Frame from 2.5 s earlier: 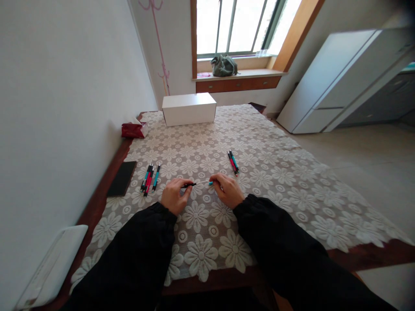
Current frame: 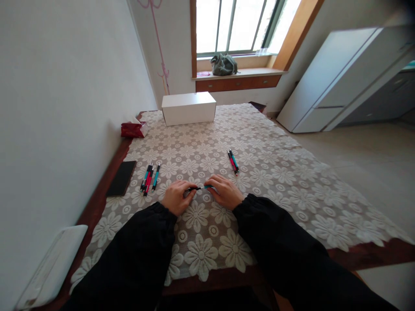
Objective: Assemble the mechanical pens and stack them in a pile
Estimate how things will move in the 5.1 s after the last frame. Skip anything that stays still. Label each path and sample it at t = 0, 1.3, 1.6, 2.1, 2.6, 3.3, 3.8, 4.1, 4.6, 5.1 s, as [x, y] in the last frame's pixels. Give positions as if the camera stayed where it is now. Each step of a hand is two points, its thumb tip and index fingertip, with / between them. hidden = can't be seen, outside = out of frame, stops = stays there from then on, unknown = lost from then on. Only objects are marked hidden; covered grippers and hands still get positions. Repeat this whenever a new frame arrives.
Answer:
blue mechanical pen: [208, 187] [202, 192] stops

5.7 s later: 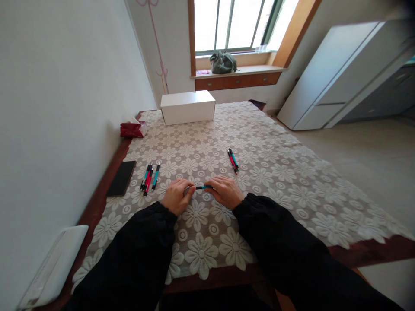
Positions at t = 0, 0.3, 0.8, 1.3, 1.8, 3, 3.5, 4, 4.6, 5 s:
blue mechanical pen: [202, 187] [202, 189] [200, 183] [218, 168] [230, 161] stops
black pen grip section: [195, 187] [195, 189] [191, 183] [211, 162] hidden hidden hidden hidden hidden hidden
teal mechanical pen: [156, 176] [156, 176] [156, 176] [156, 176] [156, 174] [195, 189] [200, 190] [200, 191] stops
black pen grip section: hidden hidden hidden hidden hidden [185, 185] [190, 190] [192, 192] stops
left hand: [194, 188]/[194, 191] [196, 189]/[195, 195] [191, 185]/[190, 187] [187, 184]/[187, 177] [170, 176]/[168, 173] [201, 195]/[194, 189] [197, 193]/[195, 190] [197, 195]/[197, 192] [200, 197]/[198, 196] [198, 197]/[198, 197]
right hand: [204, 190]/[206, 189] [203, 191]/[205, 191] [207, 186]/[205, 180] [225, 175]/[230, 179] [233, 171]/[237, 177] [203, 198]/[204, 196] [210, 191]/[207, 191] [206, 193]/[207, 194] [205, 195]/[209, 198] [204, 196]/[208, 198]

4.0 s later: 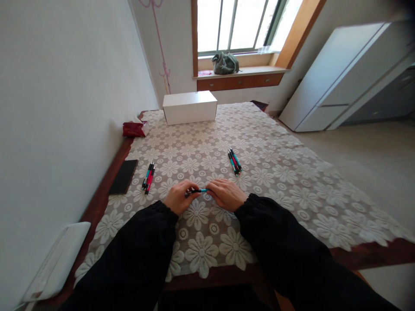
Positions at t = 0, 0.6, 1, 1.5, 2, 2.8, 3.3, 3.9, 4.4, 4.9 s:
left hand: [199, 195]/[198, 192] [201, 197]/[199, 196] [199, 197]/[199, 197] [199, 197]/[200, 199] [197, 195]/[194, 206] [199, 195]/[198, 195] [198, 195]/[199, 192] [199, 194]/[199, 194] [197, 192]/[197, 188] [194, 187]/[193, 198]

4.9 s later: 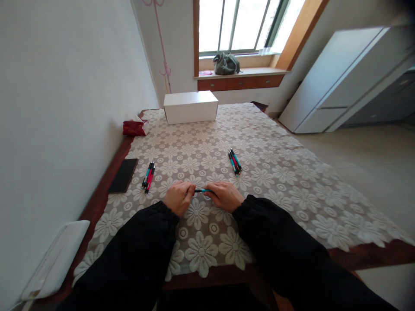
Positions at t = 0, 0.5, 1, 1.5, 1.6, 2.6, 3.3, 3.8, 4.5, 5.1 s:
teal mechanical pen: [204, 190] [204, 190] [209, 188] [216, 182] [217, 181] [228, 177] stops
black pen grip section: [196, 191] [196, 190] [195, 188] [192, 186] [192, 186] [195, 186] [191, 184] stops
left hand: [194, 186]/[193, 197] [194, 187]/[193, 195] [192, 185]/[191, 193] [191, 186]/[192, 186] [191, 187]/[192, 186] [195, 188]/[196, 186] [189, 184]/[191, 182] [191, 186]/[192, 184] [191, 185]/[191, 180] [189, 183]/[190, 180]
right hand: [205, 194]/[205, 194] [205, 193]/[206, 194] [207, 191]/[204, 190] [219, 184]/[211, 183] [220, 183]/[213, 182] [209, 188]/[209, 191] [212, 186]/[210, 189] stops

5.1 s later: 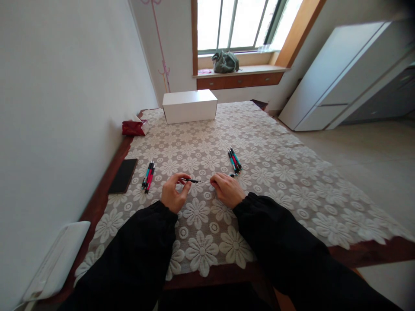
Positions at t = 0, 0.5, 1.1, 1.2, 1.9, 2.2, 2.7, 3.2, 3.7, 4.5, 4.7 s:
teal mechanical pen: [229, 176] [229, 176] [229, 176] [229, 176] [224, 177] [223, 178] [220, 179] stops
left hand: [189, 183]/[189, 179] [191, 187]/[192, 184] [194, 188]/[194, 183] [197, 190]/[196, 183] [195, 192]/[196, 192] [195, 193]/[195, 192] [189, 188]/[191, 186] stops
right hand: [213, 183]/[211, 186] [210, 181]/[211, 183] [209, 185]/[209, 187] [209, 186]/[208, 189] [213, 185]/[213, 187] [215, 183]/[214, 185] [220, 178]/[218, 179] [218, 179]/[215, 181] stops

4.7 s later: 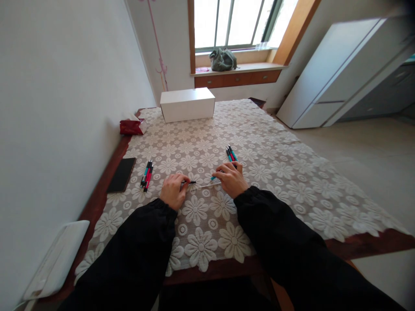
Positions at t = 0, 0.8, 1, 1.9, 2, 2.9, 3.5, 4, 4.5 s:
left hand: [186, 184]/[189, 184] [185, 184]/[188, 182] [185, 184]/[187, 183] [187, 185]/[191, 186] [187, 185]/[191, 186] [185, 184]/[190, 183] [186, 183]/[190, 183] [187, 183]/[191, 183] [201, 192]/[199, 188]
right hand: [219, 176]/[212, 179] [222, 172]/[216, 174] [221, 173]/[216, 175] [215, 177]/[213, 181] [215, 177]/[213, 181] [213, 179]/[209, 182] [212, 179]/[211, 181] [214, 174]/[214, 177] [205, 187]/[205, 189]

